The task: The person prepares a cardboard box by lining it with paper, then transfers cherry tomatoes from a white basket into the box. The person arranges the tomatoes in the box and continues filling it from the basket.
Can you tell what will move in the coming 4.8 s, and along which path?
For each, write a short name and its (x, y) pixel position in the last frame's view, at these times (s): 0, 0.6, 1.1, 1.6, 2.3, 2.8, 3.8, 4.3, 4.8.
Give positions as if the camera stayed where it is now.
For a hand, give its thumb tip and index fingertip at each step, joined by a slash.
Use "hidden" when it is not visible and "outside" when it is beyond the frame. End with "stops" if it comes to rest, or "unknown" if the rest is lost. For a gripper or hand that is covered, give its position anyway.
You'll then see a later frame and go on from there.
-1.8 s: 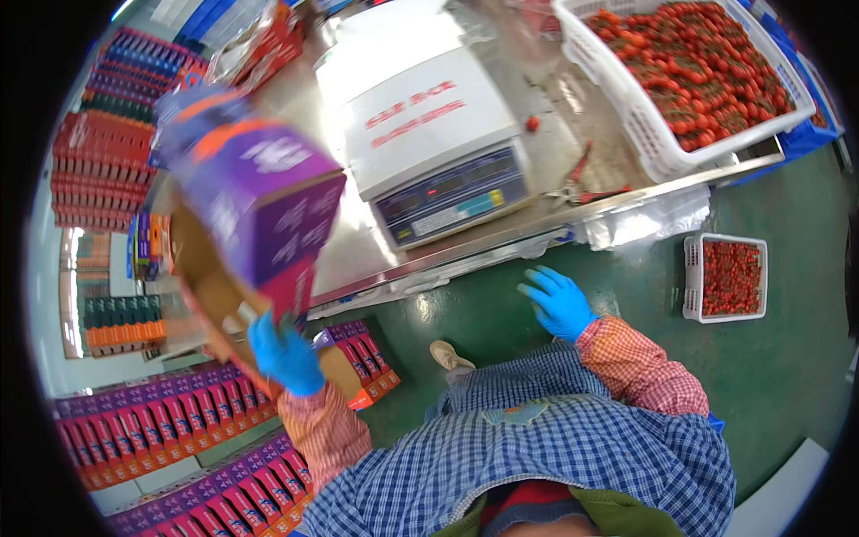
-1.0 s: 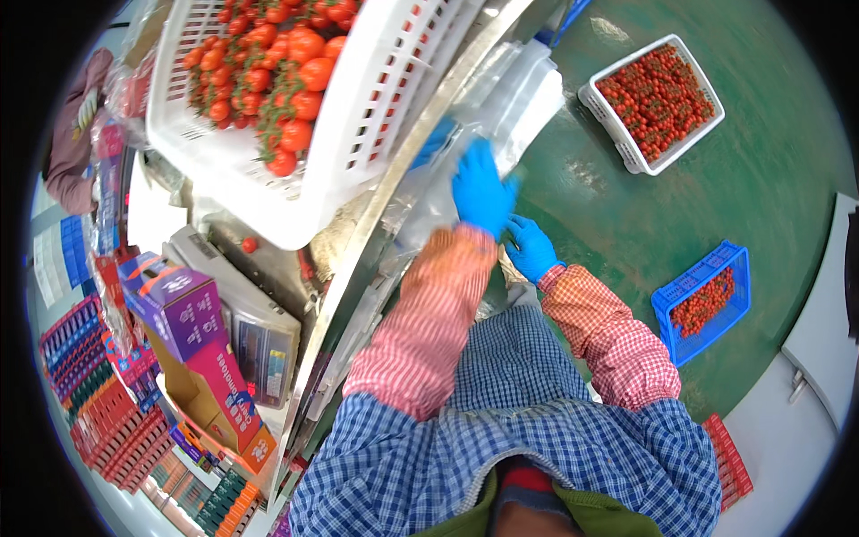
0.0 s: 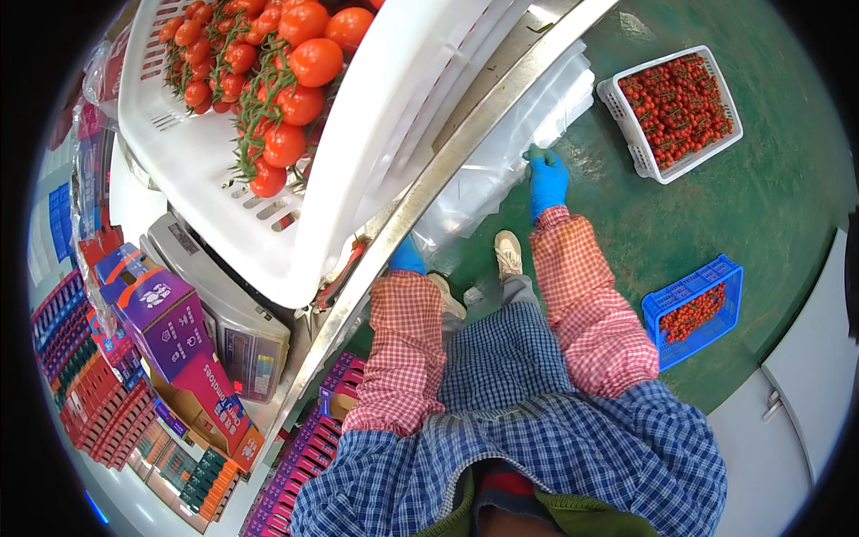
clear plastic liner bag: (456, 208) (414, 255) (391, 357) (316, 442) (222, 490) (159, 437) (124, 396) (201, 482) (226, 309)
left hand: (430, 213)/(431, 210) (392, 286)/(392, 280) (379, 384)/(377, 380) (249, 487)/(252, 483) (206, 533)/(210, 534) (150, 454)/(144, 452) (188, 533)/outside (217, 533)/outside (195, 340)/(197, 344)
right hand: (529, 150)/(518, 150) (469, 174)/(470, 138) (416, 378)/(424, 374) (272, 425)/(260, 400) (195, 442)/(131, 452) unknown

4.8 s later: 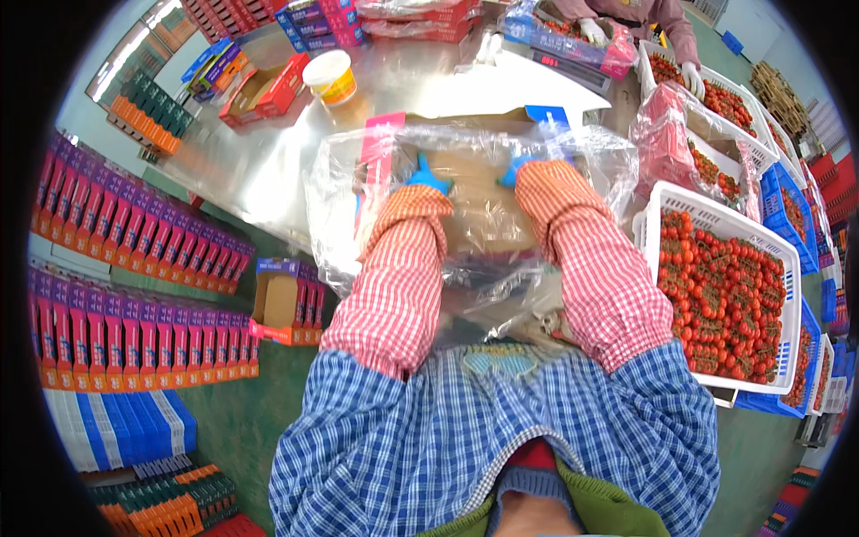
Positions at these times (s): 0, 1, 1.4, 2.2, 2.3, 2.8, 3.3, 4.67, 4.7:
purple, pink and orange cardboard box: (470, 185) (482, 239) (494, 182) stops
clear plastic liner bag: (472, 208) (482, 245) (482, 220) (483, 193) (483, 191) (492, 192) stops
white paper sheet: (517, 83) (517, 83) (517, 83) (517, 83) (517, 83) (517, 83) (540, 94) (542, 83) (543, 83)
left hand: (448, 175)/(431, 168) (394, 137)/(405, 149) (345, 184)/(349, 165) (359, 258)/(367, 257) (411, 226)/(419, 224) (471, 152)/(478, 129) (444, 112)/(439, 97) (451, 107)/(447, 101) (450, 108)/(447, 102)
right hand: (493, 175)/(496, 149) (599, 191)/(587, 193) (621, 211)/(630, 188) (564, 282)/(559, 266) (538, 219)/(542, 200) (520, 145)/(522, 152) (537, 109)/(545, 110) (584, 90)/(580, 91) (586, 81)/(582, 80)

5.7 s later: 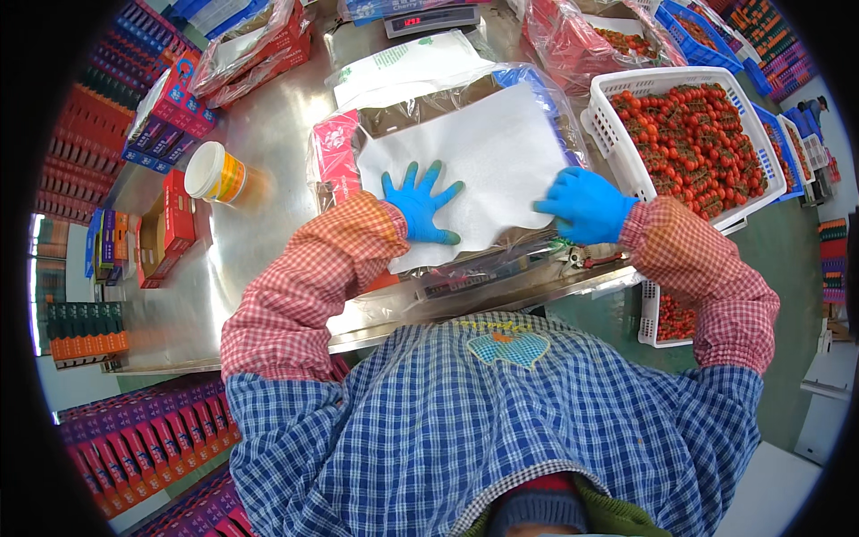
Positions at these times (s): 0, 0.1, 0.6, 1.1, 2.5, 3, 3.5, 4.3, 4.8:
white paper sheet: (467, 168) (465, 165) (446, 166) (440, 171) (394, 172) stops
cherry tomato bunch: hidden hidden hidden hidden (610, 108) (339, 189) (376, 187) hidden hidden
cherry tomato bunch: hidden hidden hidden hidden (701, 151) (454, 119) (437, 163) hidden hidden
cherry tomato bunch: hidden hidden hidden hidden hidden hidden hidden (623, 150) (675, 95)
right hand: (557, 215)/(529, 198) (510, 202)/(486, 166) (483, 180)/(472, 130) (451, 156)/(473, 123) (706, 157)/(683, 138) (478, 133)/(445, 101) (449, 171)/(443, 155) (630, 169)/(621, 153) (678, 101)/(659, 90)

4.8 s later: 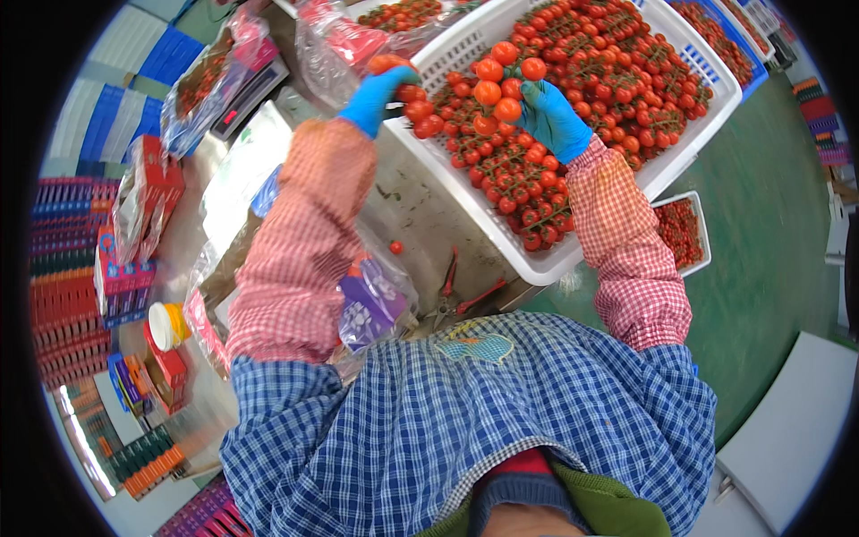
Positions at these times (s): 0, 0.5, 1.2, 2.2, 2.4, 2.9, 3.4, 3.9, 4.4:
cherry tomato bunch: (503, 81) (250, 311) (332, 289) outside outside stops
cherry tomato bunch: hidden hidden hidden hidden hidden (531, 60) (286, 169) (260, 272) (286, 264)
cherry tomato bunch: hidden hidden hidden hidden hidden (599, 54) (539, 49) (275, 272) (332, 272)
left hand: (411, 78)/(409, 73) (230, 304)/(236, 305) (329, 301)/(323, 267) outside outside (512, 65)/(545, 66) (256, 186)/(271, 152) (262, 285)/(253, 252) (284, 276)/(270, 253)
right hand: (516, 81)/(493, 73) (271, 315)/(258, 300) (444, 130)/(433, 126) (553, 195)/(540, 186) (564, 134)/(557, 131) (602, 61)/(596, 57) (549, 57)/(544, 53) (281, 261)/(266, 254) (310, 248)/(292, 242)

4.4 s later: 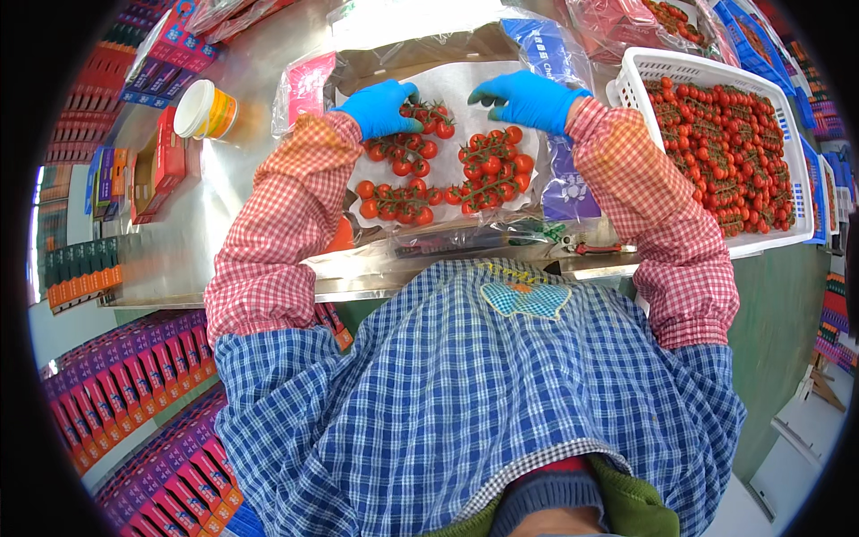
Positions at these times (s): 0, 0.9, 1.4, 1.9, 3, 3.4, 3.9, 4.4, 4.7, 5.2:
cherry tomato bunch: (424, 118) (408, 119) (410, 119) (437, 101) stops
cherry tomato bunch: (494, 153) (483, 154) (518, 105) stops
cherry tomato bunch: hidden hidden hidden hidden hidden hidden (686, 179) (543, 33) (412, 79) (426, 69)
cherry tomato bunch: hidden hidden hidden hidden hidden hidden (717, 172) (727, 164) (683, 81) (475, 62)
left hand: (419, 127)/(410, 97) (401, 212)/(391, 162) (397, 167)/(391, 132) (405, 190)/(384, 106) (412, 163)/(407, 105) (554, 94)/(570, 63) (675, 189)/(686, 161) (526, 22)/(536, 8) (397, 68)/(393, 62) (416, 82)/(408, 60)
right hand: (491, 115)/(469, 99) (496, 162)/(468, 128) (431, 106)/(410, 76) (691, 117)/(693, 92) (451, 94)/(446, 105) (672, 131)/(666, 117) (721, 181)/(712, 168) (728, 172)/(722, 166) (688, 83)/(680, 64) (492, 55)/(477, 45)

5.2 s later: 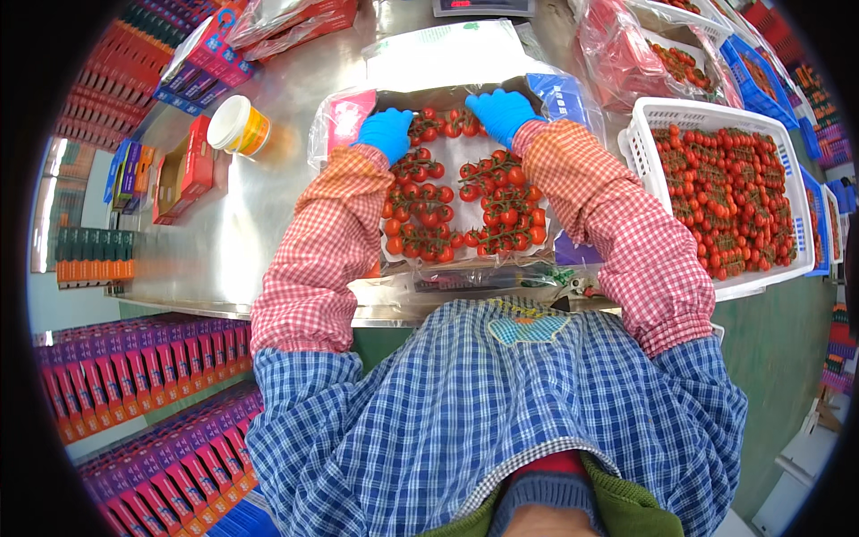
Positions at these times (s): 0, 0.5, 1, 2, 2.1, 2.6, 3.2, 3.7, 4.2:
cherry tomato bunch: (421, 128) (455, 128) (439, 118) stops
cherry tomato bunch: (466, 124) (536, 132) stops
cherry tomato bunch: hidden hidden (682, 189) (485, 95) (523, 105) (542, 104) stops
orange-red cherry tomato bunch: hidden hidden (703, 199) (598, 75) (592, 68) (685, 117) (705, 47) (653, 40) (681, 45)
left hand: (411, 141)/(405, 117) (444, 119)/(446, 97) (657, 213)/(666, 195) (434, 97)/(478, 74) (474, 104)/(516, 85) (496, 119)/(523, 101) (500, 134)/(509, 110) (496, 138)/(488, 122) (488, 121)/(496, 92)
right hand: (484, 116)/(471, 105) (684, 172)/(679, 166) (701, 204)/(702, 192) (601, 87)/(578, 58) (598, 79)/(568, 56) (694, 123)/(667, 108) (700, 56)/(698, 36) (654, 44)/(647, 39) (662, 131)/(661, 133)

